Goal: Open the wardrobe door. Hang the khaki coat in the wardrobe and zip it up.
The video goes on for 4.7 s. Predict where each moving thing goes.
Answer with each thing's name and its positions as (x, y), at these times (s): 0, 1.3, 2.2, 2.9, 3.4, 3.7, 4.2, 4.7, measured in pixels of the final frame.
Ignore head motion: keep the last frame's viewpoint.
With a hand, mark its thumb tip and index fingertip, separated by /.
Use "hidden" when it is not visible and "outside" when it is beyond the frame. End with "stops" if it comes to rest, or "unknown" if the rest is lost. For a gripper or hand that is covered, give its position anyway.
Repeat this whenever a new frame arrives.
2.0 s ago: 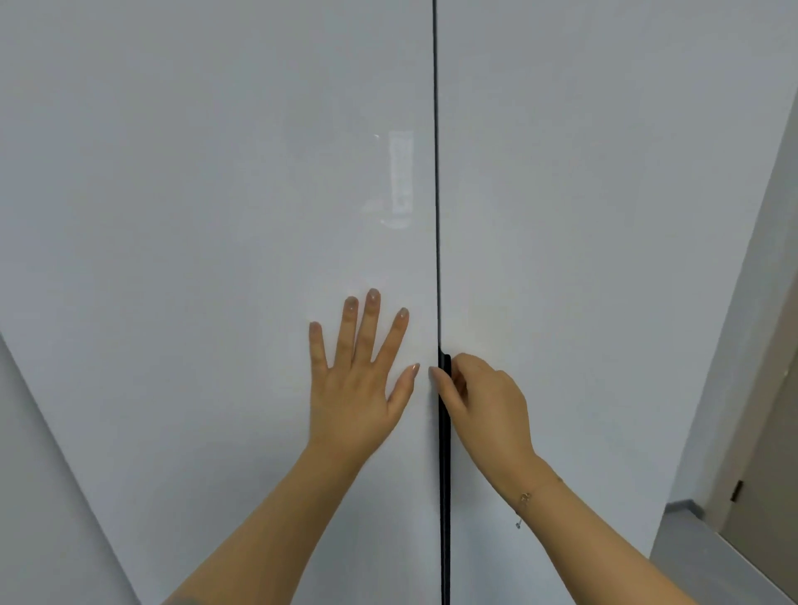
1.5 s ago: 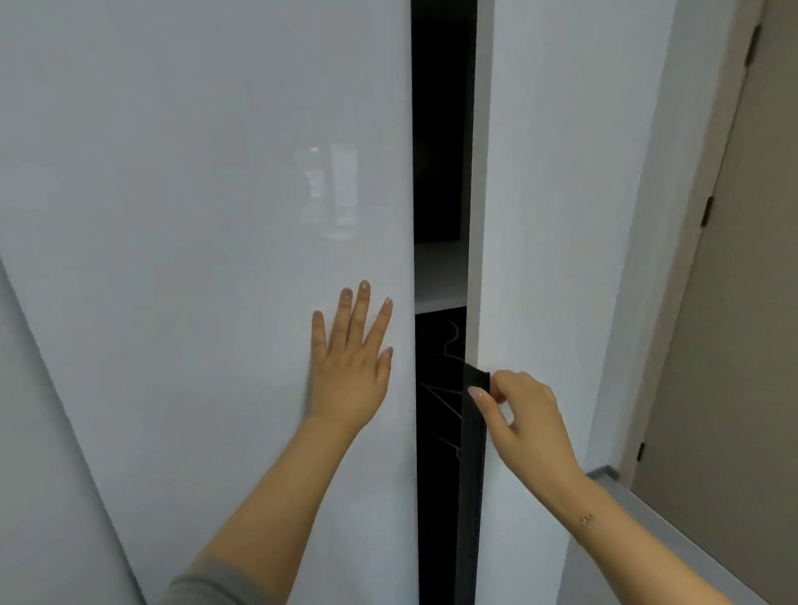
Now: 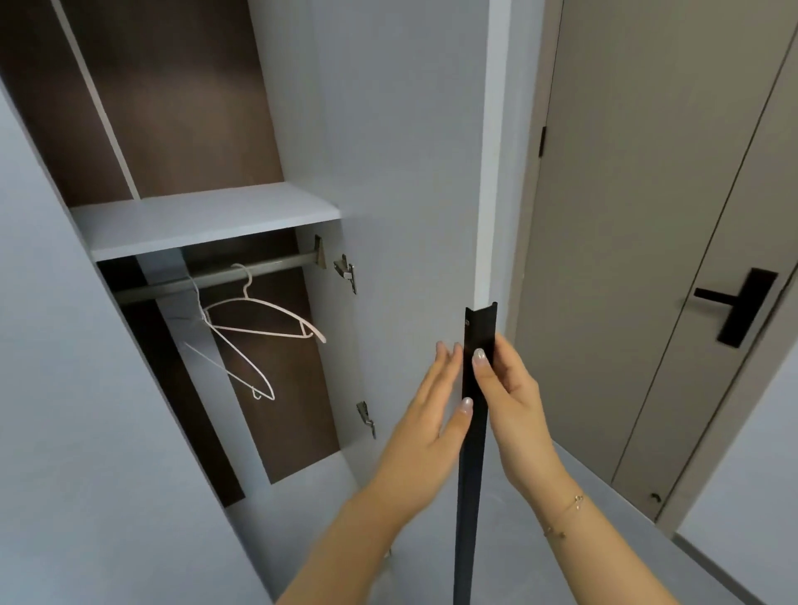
white wardrobe door with black handle: (418, 299) (424, 413) stops
plain white wardrobe door: (81, 424) (81, 424) outside outside outside outside outside hidden
left hand: (478, 396)/(471, 344) (35, 284)/(3, 245) outside outside unknown
right hand: (474, 354)/(465, 322) (89, 279)/(76, 277) (65, 345)/(22, 373) outside outside outside unknown

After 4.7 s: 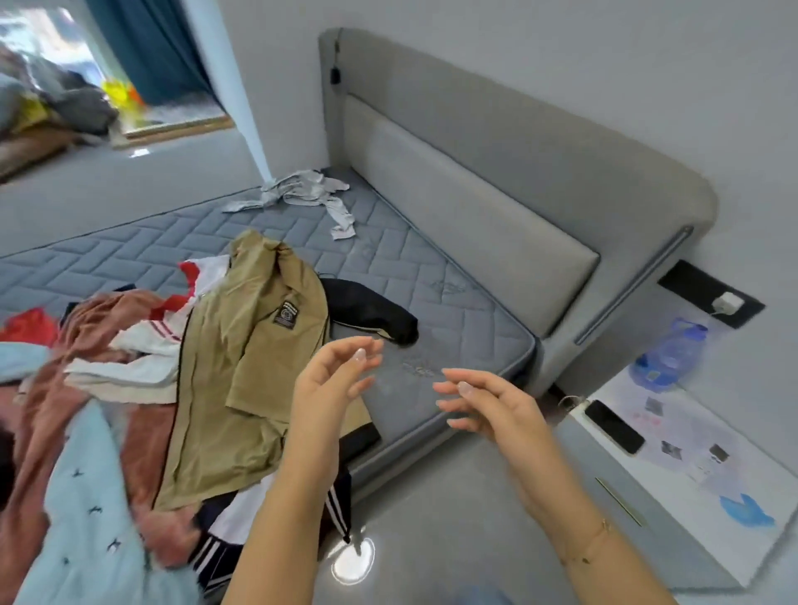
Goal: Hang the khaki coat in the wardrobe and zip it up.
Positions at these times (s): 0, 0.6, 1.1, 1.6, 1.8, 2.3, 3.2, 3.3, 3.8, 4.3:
khaki coat with black sleeves: (256, 368) (256, 368) (256, 368) (270, 335) (272, 341) (274, 335) (311, 313) (303, 347) outside outside
left hand: (367, 353)/(374, 342) (272, 252)/(272, 248) (225, 264)/(223, 262) (216, 296)/(193, 303) (229, 295)/(213, 298) (237, 287)/(234, 287) (257, 209)/(247, 201) (228, 216)/(201, 230) unknown
right hand: (459, 388)/(441, 377) (318, 239)/(307, 241) (265, 247)/(259, 244) (242, 284)/(240, 275) (247, 294)/(249, 290) (255, 268)/(251, 264) (278, 236)/(239, 226) (275, 297)/(232, 287) outside unknown

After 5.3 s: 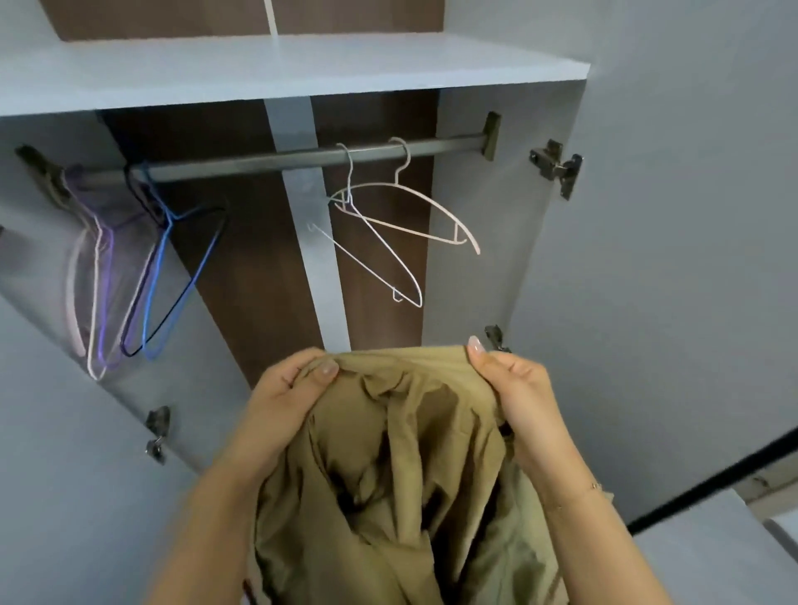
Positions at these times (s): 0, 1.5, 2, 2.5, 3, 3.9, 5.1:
khaki coat with black sleeves: (405, 486) (319, 334) (309, 372) (292, 437) (427, 540) (365, 496) (310, 485)
pale pink plastic hanger: (401, 206) (420, 233) (471, 350) (420, 417) (456, 425) (308, 258) (255, 356)
left hand: (340, 351)/(348, 373) (277, 256)/(289, 261) (290, 276)/(304, 286) (271, 308)/(282, 316) (429, 425)/(418, 389) (229, 284)/(252, 302) (182, 374)/(155, 413)
right hand: (467, 334)/(474, 392) (433, 242)/(425, 241) (477, 310)/(471, 338) (429, 382)/(456, 419) (438, 378)/(443, 431) (450, 412)/(435, 385) (327, 321)/(340, 351)

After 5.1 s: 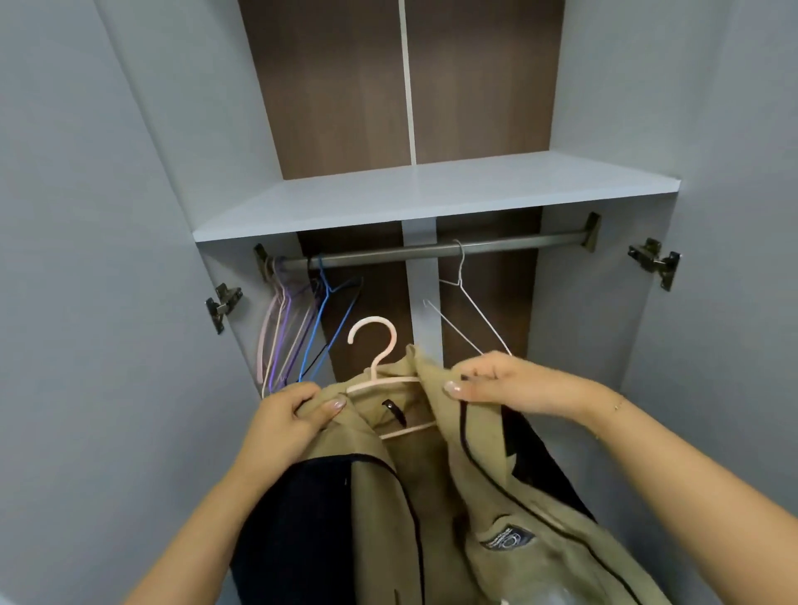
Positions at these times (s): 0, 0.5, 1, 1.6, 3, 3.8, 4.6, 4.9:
khaki coat with black sleeves: (418, 499) (405, 484) (345, 503) (378, 485) (421, 444) (394, 197) (436, 174) (438, 184)
pale pink plastic hanger: (384, 397) (410, 374) (388, 346) (341, 417) (398, 327) (391, 49) (429, 131) (430, 127)
left hand: (340, 399)/(322, 422) (356, 366)/(347, 382) (339, 358)/(327, 382) (278, 421)/(270, 434) (298, 288)/(306, 298) (345, 62)/(340, 87) (394, 147)/(391, 153) (396, 101)/(400, 121)
right hand: (443, 373)/(449, 397) (526, 348)/(503, 401) (417, 517)/(424, 474) (450, 336)/(469, 357) (456, 329)/(480, 339) (458, 21)/(496, 69) (456, 134)/(465, 145) (458, 108)/(455, 128)

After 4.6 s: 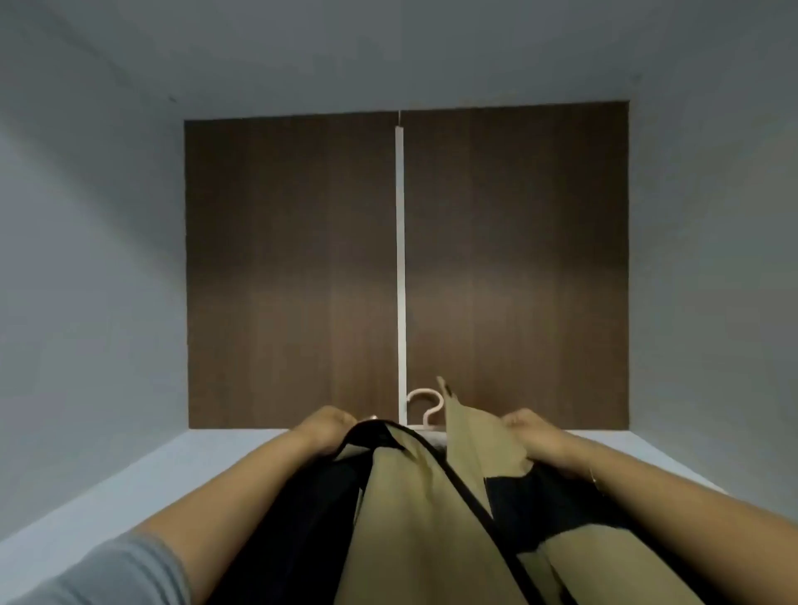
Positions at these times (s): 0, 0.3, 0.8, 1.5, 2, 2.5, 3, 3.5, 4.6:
khaki coat with black sleeves: (436, 524) (439, 553) outside hidden hidden hidden hidden hidden hidden
left hand: (363, 434)/(353, 451) (370, 369)/(377, 397) (399, 454)/(411, 463) unknown
right hand: (477, 427)/(495, 454) (483, 402)/(475, 420) (512, 450)/(494, 449) unknown

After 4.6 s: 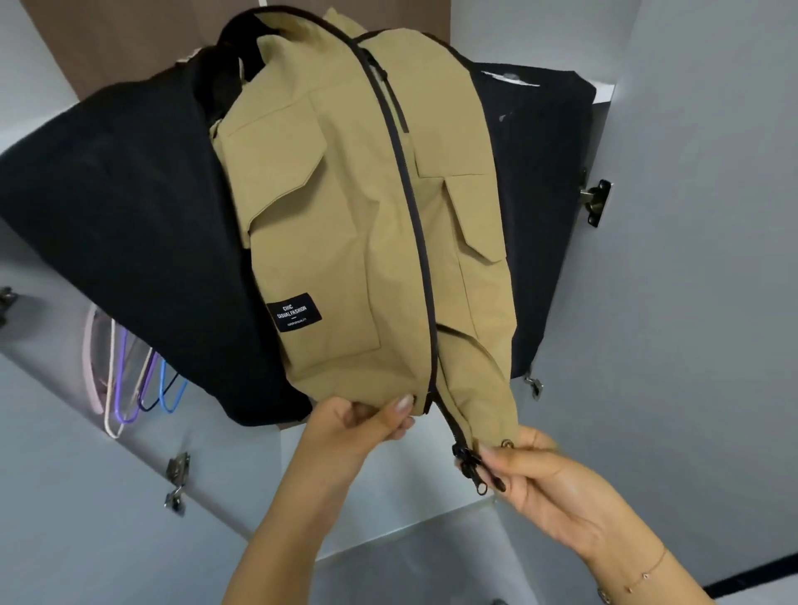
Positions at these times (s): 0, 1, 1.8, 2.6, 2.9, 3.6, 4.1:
khaki coat with black sleeves: (362, 225) (393, 223) (390, 227) (388, 228) (395, 226) (395, 217) (394, 216)
left hand: (409, 399)/(419, 397) (446, 372)/(436, 356) (439, 378)/(433, 363) (470, 384)/(467, 384) (461, 405)/(463, 409) (485, 409)/(482, 404) (478, 408)/(483, 417)
right hand: (474, 465)/(460, 440) (499, 393)/(486, 372) (495, 405)/(480, 381) (494, 403)/(497, 416) (524, 379)/(527, 392) (502, 394)/(487, 383) (500, 395)/(481, 383)

